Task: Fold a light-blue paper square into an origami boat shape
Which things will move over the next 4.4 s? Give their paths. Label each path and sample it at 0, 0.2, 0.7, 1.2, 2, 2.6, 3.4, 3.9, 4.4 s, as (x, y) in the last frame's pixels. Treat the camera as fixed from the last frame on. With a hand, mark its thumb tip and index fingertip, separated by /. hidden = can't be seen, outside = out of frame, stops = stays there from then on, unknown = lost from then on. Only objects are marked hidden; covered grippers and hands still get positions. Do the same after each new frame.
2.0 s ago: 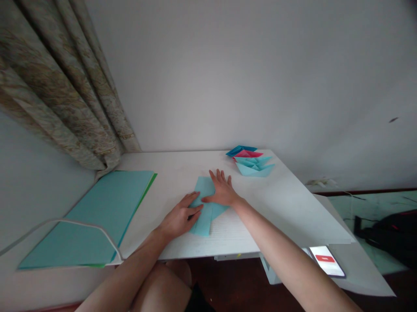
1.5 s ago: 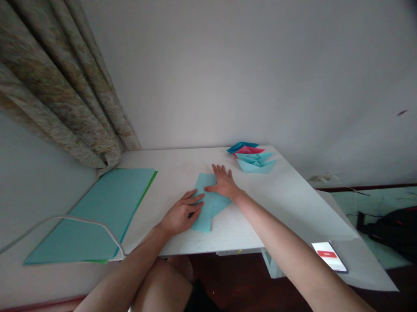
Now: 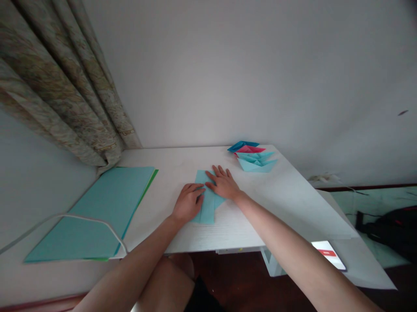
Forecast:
left hand: (203, 194)/(208, 190) (203, 192)/(208, 191) (201, 200)/(207, 200) (198, 212)/(206, 212) (193, 214)/(201, 213) (208, 205)/(202, 188) (208, 205)/(205, 188) (208, 205)/(205, 188) (205, 199)/(203, 185)

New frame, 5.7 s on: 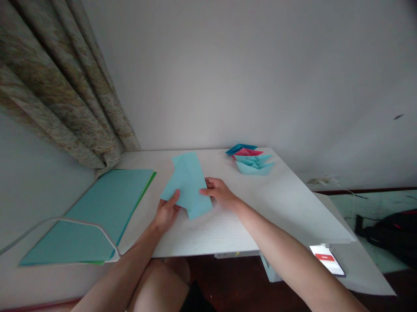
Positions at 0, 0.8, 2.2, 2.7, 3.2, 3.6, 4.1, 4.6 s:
light-blue folded paper sheet: (190, 185) (200, 186) (206, 205) (207, 205) (207, 202) stops
right hand: (200, 191)/(198, 179) (213, 183)/(212, 172) (219, 192)/(214, 194) (213, 195)/(208, 195) (211, 192)/(206, 190) (213, 188)/(207, 187) (217, 193)/(210, 189) (218, 194)/(212, 192)

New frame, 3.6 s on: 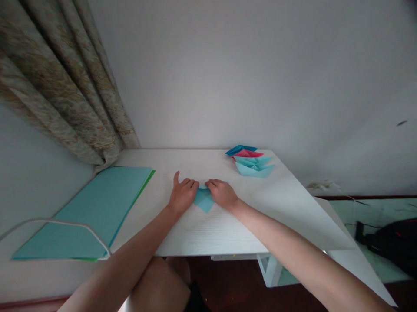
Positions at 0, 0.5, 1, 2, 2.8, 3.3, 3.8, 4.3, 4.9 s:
light-blue folded paper sheet: (204, 198) (206, 201) (205, 200) (203, 200) (203, 201) (202, 200) (203, 203) (204, 202) (200, 211)
left hand: (194, 185)/(196, 189) (201, 194)/(199, 190) (194, 195)/(196, 192) (174, 182)/(177, 178) (193, 196)/(197, 189) (191, 196)/(198, 192) (186, 197)/(200, 195) (183, 199)/(201, 196) (189, 206)/(199, 200)
right hand: (210, 188)/(205, 187) (214, 193)/(207, 189) (215, 194)/(209, 192) (217, 195)/(211, 193) (211, 200)/(205, 193) (211, 199)/(204, 193) (211, 199)/(203, 195) (212, 198)/(203, 195) (209, 210)/(198, 203)

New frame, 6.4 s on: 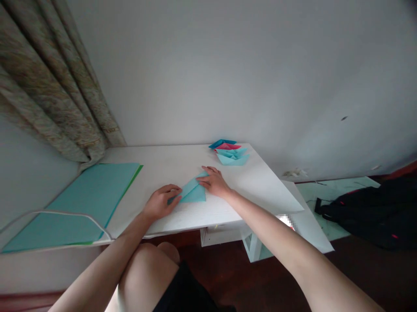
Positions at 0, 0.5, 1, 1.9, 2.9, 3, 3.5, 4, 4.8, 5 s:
light-blue folded paper sheet: (193, 190) (195, 186) (191, 186) (190, 183) (190, 181) (192, 181) (193, 193) (184, 188) stops
left hand: (180, 196)/(184, 193) (185, 193)/(190, 190) (185, 174)/(183, 173) (188, 180)/(186, 185) (189, 178)/(189, 179) (186, 176)/(188, 179) (177, 187)/(174, 178) (170, 193)/(167, 194) (167, 194)/(163, 198) (166, 194)/(162, 199)
right hand: (200, 183)/(196, 179) (197, 170)/(202, 163) (193, 172)/(197, 161) (186, 169)/(188, 169) (188, 170)/(188, 174) (187, 170)/(188, 174) (184, 189)/(184, 189) (196, 189)/(201, 190) stops

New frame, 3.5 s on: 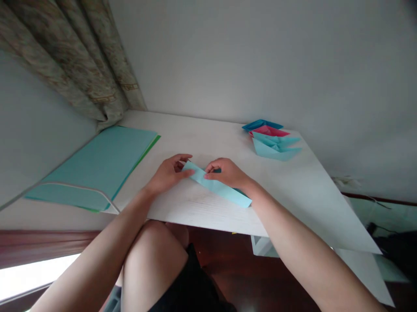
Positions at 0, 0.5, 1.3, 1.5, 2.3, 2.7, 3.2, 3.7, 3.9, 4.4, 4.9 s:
light-blue folded paper sheet: (214, 184) (204, 175) (203, 178) (203, 178) (203, 177) (203, 177) (207, 178) (211, 177) (210, 173) (207, 168) (208, 168)
left hand: (195, 172)/(193, 159) (185, 177)/(182, 177) (182, 177)/(177, 180) (180, 177)/(176, 181) (179, 182)/(187, 185) (183, 185)/(189, 186) (189, 190)/(204, 189) (195, 191)/(207, 189) (195, 184)/(206, 184) (195, 186)/(215, 181) (197, 184)/(213, 181)
right hand: (203, 176)/(203, 176) (219, 180)/(225, 183) (220, 179)/(227, 182) (221, 179)/(227, 182) (223, 177)/(227, 179) (223, 177)/(227, 178) (222, 177)/(226, 178) (227, 177)/(231, 177) (224, 175)/(230, 176) (226, 178)/(231, 177) (227, 181)/(231, 179)

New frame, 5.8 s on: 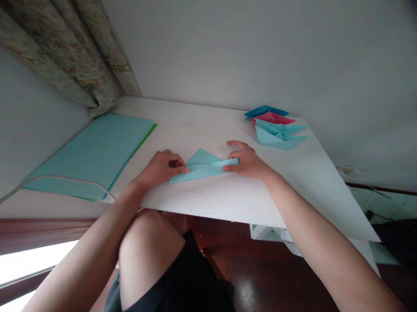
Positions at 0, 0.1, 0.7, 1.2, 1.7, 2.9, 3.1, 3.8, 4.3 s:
left hand: (189, 169)/(184, 169) (189, 172)/(185, 169) (188, 173)/(183, 173) (188, 176)/(186, 172) (186, 176)/(194, 182) (186, 184)/(196, 177) (186, 181)/(195, 178) (185, 177)/(193, 179) (179, 184)/(192, 179)

